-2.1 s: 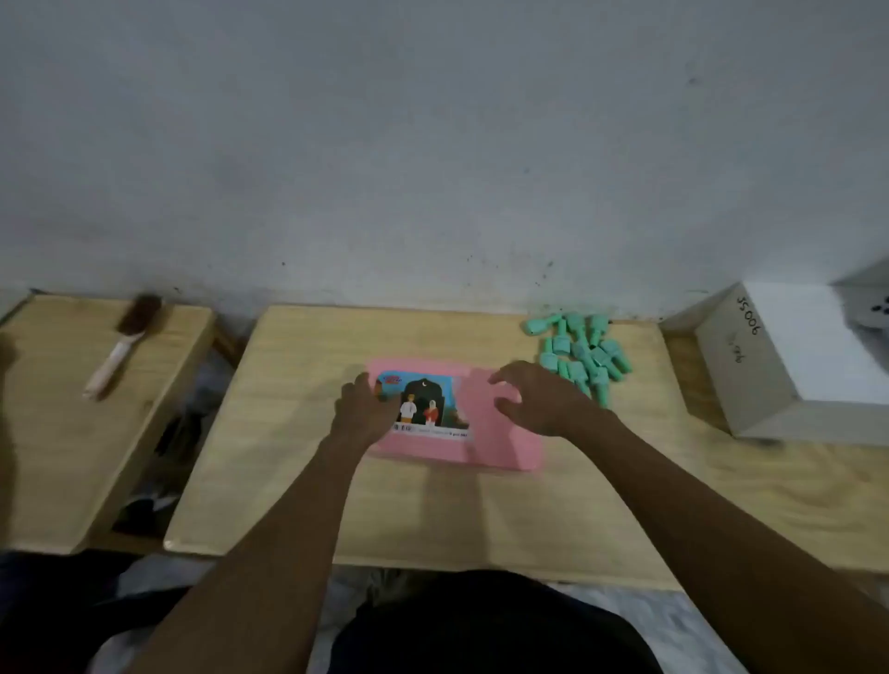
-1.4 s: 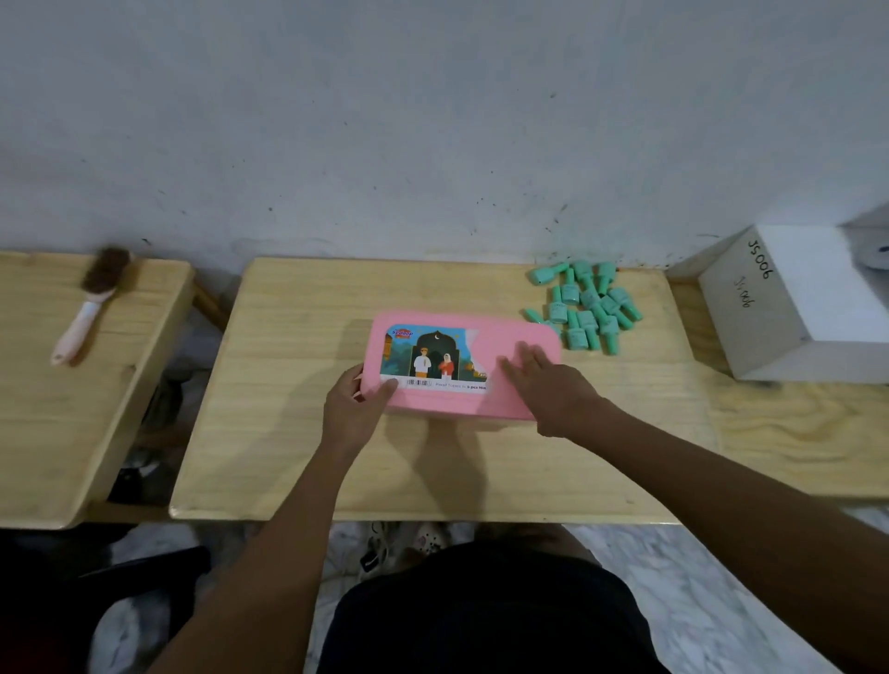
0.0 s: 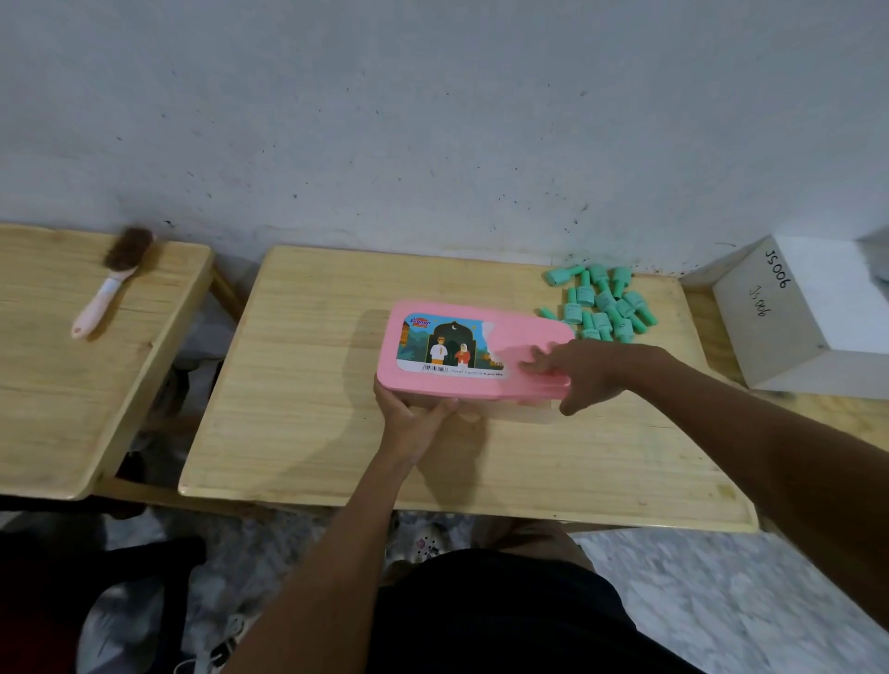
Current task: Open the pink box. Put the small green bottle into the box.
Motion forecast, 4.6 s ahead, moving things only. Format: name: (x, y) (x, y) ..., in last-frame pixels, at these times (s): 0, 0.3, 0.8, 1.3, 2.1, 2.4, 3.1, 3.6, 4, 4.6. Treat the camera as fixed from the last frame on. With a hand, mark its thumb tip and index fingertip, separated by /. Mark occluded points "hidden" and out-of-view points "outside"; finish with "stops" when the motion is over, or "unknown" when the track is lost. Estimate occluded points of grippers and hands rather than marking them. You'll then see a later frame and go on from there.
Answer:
pink lid with picture label: (475, 352) (476, 351) (483, 288) (402, 306) (342, 371) stops
slim gold and red carton: hidden hidden (502, 340) (502, 340) (502, 340) (502, 340) (492, 346) (475, 357) (486, 362) (486, 362)
left hand: (459, 400)/(395, 365) (458, 399)/(392, 367) (460, 393)/(392, 366) (375, 316)/(380, 307) (300, 365)/(295, 351) (360, 342)/(354, 342) (389, 343)/(391, 345) (390, 342)/(392, 346) (414, 317)/(414, 310) (511, 364)/(489, 370)
right hand: (563, 410)/(519, 360) (563, 397)/(521, 357) (543, 280)/(526, 265) (407, 365)/(378, 338) (442, 396)/(426, 388) (454, 361)/(452, 353) (515, 354)/(509, 348) (483, 330)/(471, 326) (556, 322)/(547, 315) (585, 347)/(581, 345)

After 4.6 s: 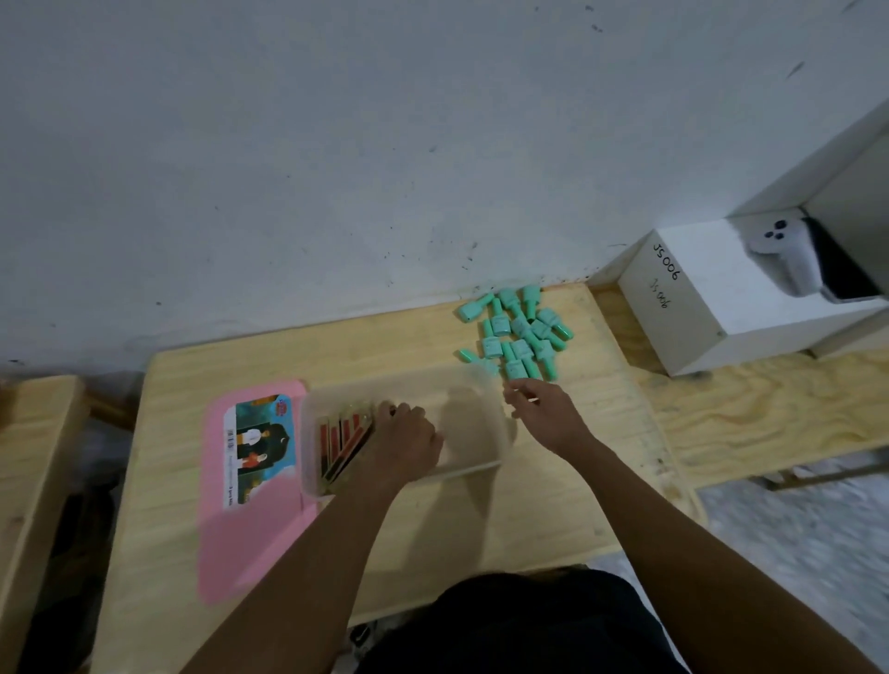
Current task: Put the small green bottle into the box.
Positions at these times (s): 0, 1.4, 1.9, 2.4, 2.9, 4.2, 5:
small green bottle: (478, 361) (480, 360) (461, 328) (438, 369) (439, 375) (448, 374) (448, 374)
small green bottle: (546, 356) (569, 352) (523, 351) (471, 373) (465, 380) (470, 371) (470, 371)
left hand: (438, 427)/(420, 434) (488, 340)/(457, 346) (455, 315)/(449, 322) (437, 359)/(428, 368) (450, 372)/(444, 377) (417, 369)/(415, 361) (487, 325)/(478, 331)
right hand: (507, 392)/(504, 386) (574, 352)/(571, 355) (546, 330)/(538, 348) (466, 377)/(473, 369) (472, 384)/(478, 372) (490, 384)/(491, 366) (532, 369)/(533, 369)

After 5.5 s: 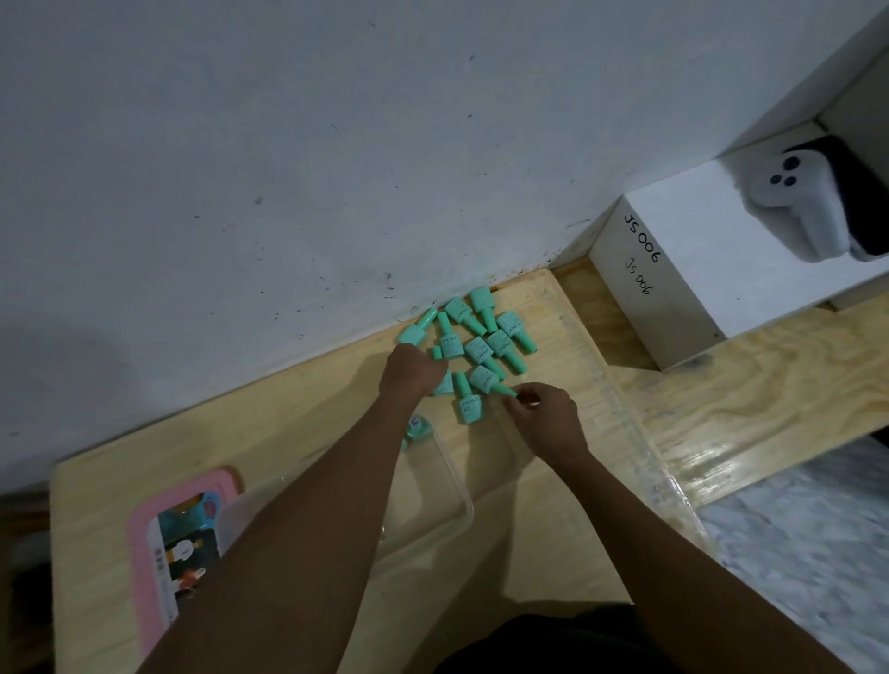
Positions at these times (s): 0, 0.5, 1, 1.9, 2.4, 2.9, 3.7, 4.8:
small green bottle: (440, 375) (392, 364) (377, 460) (392, 451) stops
small green bottle: (489, 382) (449, 403) (414, 442) (419, 444) stops
small green bottle: (415, 331) (415, 331) (415, 331) (415, 331) (415, 331) (415, 331) (417, 328) (339, 491)
small green bottle: (468, 403) (468, 403) (468, 403) (468, 403) (468, 403) (468, 403) (467, 398) (419, 497)
left hand: (446, 360)/(425, 366) (389, 355)/(381, 358) (380, 459)/(371, 457) (394, 457)/(388, 458) (398, 451)/(382, 452) (409, 360)/(393, 347) (413, 342)/(408, 319) (341, 456)/(362, 454)
right hand: (504, 395)/(511, 388) (468, 399)/(465, 374) (431, 451)/(425, 435) (429, 446)/(427, 426) (454, 429)/(452, 406) (477, 394)/(482, 388) (464, 388)/(473, 390) (428, 470)/(437, 450)

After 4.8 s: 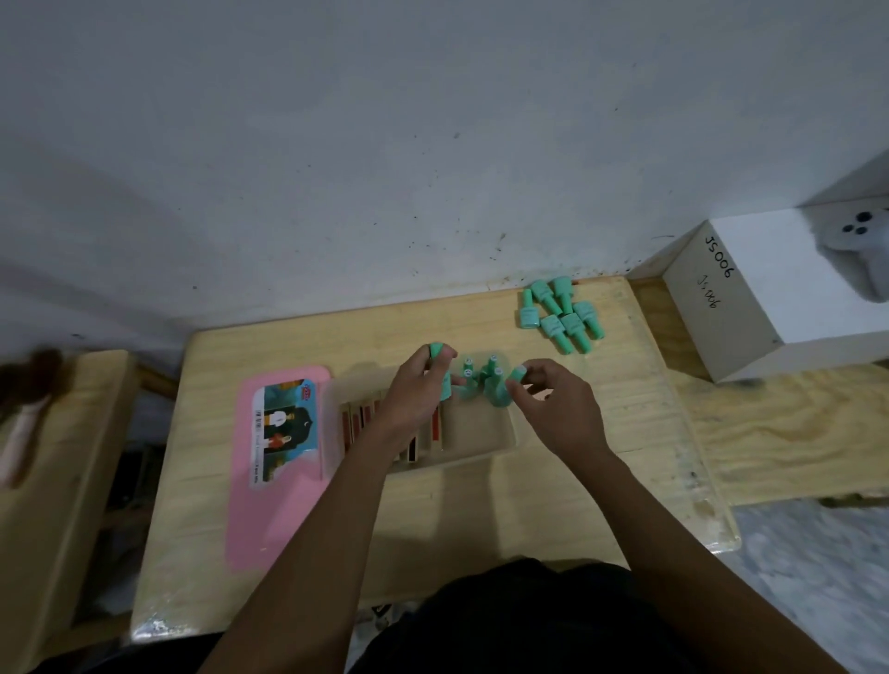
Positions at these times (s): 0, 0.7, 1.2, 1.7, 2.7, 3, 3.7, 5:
small green bottle: (440, 372) (463, 403) (471, 397) stops
small green bottle: (528, 313) (528, 313) (528, 313) (528, 313) (528, 313) (531, 307) (517, 305) (474, 408)
small green bottle: (556, 331) (556, 331) (556, 331) (556, 331) (556, 331) (555, 330) (559, 327) (501, 405)
left hand: (448, 346)/(460, 354) (467, 404)/(468, 387) (478, 401)/(475, 383) (490, 405)/(458, 376) (530, 305)/(523, 305) (540, 297)/(527, 303) (511, 292)/(509, 294) (482, 416)/(477, 417)
right hand: (508, 381)/(517, 370) (502, 394)/(509, 385) (501, 394)/(510, 385) (500, 394)/(508, 383) (579, 346)/(579, 347) (561, 343)/(569, 345) (585, 321)/(582, 316) (514, 414)/(507, 396)

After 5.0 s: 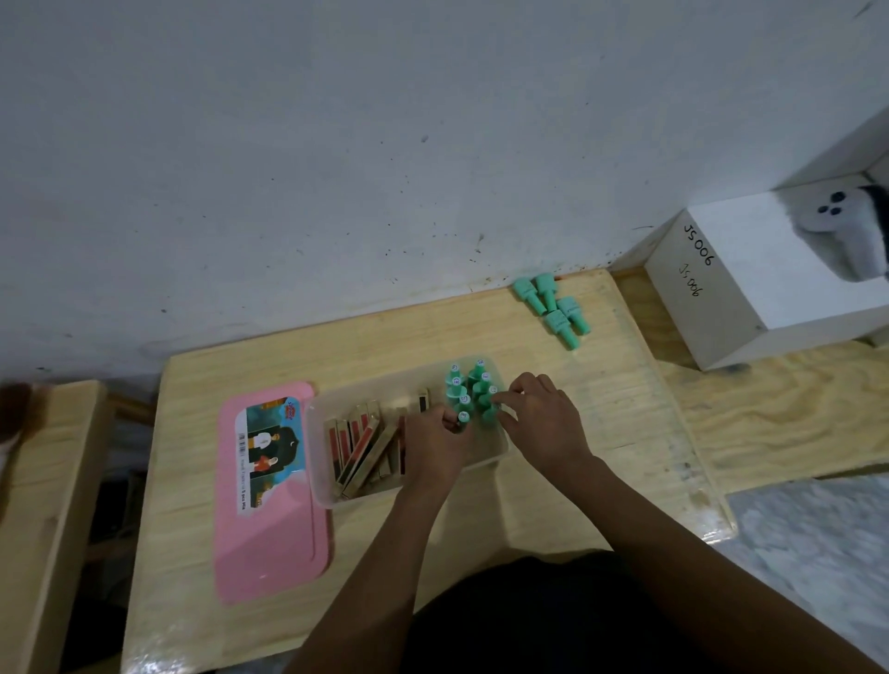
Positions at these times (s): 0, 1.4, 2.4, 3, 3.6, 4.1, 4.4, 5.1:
small green bottle: (561, 327) (561, 327) (557, 331) (496, 338) (467, 423) (470, 434) stops
small green bottle: (572, 311) (572, 311) (580, 316) (547, 347) (498, 429) stops
left hand: (472, 424)/(466, 425) (513, 360)/(502, 362) (561, 329)/(559, 320) (503, 326)/(485, 340) (476, 425)/(464, 421) (484, 440)/(479, 439) (480, 439)/(480, 437) (480, 436)/(474, 427)
right hand: (504, 419)/(496, 401) (602, 360)/(600, 355) (588, 323)/(591, 328) (563, 332)/(566, 316) (507, 430)/(501, 411) stops

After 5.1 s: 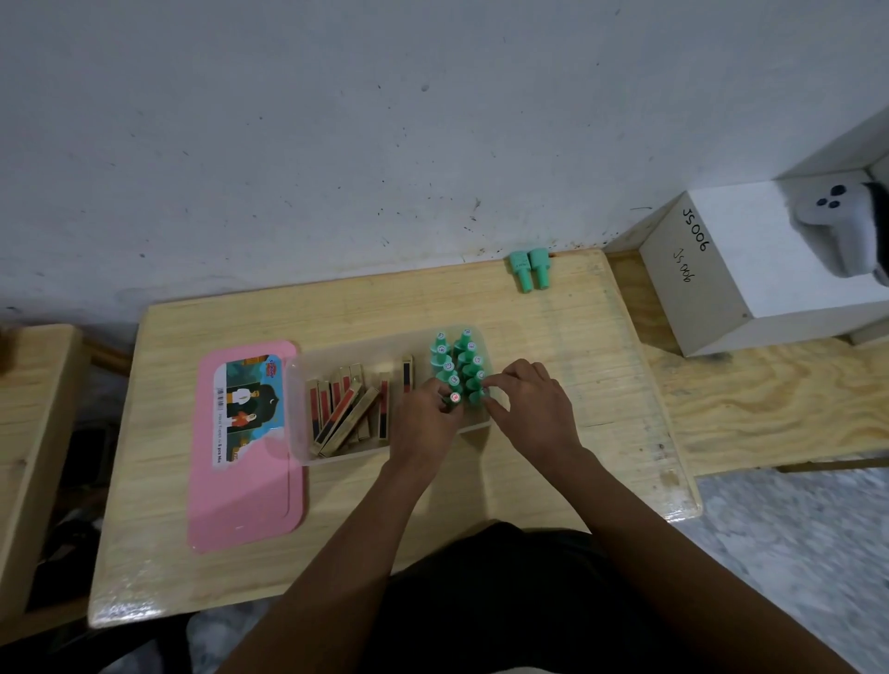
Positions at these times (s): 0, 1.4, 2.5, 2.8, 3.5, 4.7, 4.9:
small green bottle: (521, 268) (521, 266) (473, 317) (448, 383) (456, 416) stops
small green bottle: (540, 265) (541, 262) (535, 311) (493, 394) (478, 412) stops
left hand: (462, 405)/(456, 396) (528, 279)/(513, 281) (469, 307)/(476, 302) (448, 369)/(455, 364) (459, 416)/(467, 408) (467, 417)/(463, 408) (457, 399)/(448, 393)
right hand: (487, 396)/(486, 380) (546, 272)/(549, 274) (571, 301)/(555, 323) (509, 372)/(510, 386) (494, 397)/(500, 408) (489, 399)/(492, 397) (485, 391)/(486, 377)

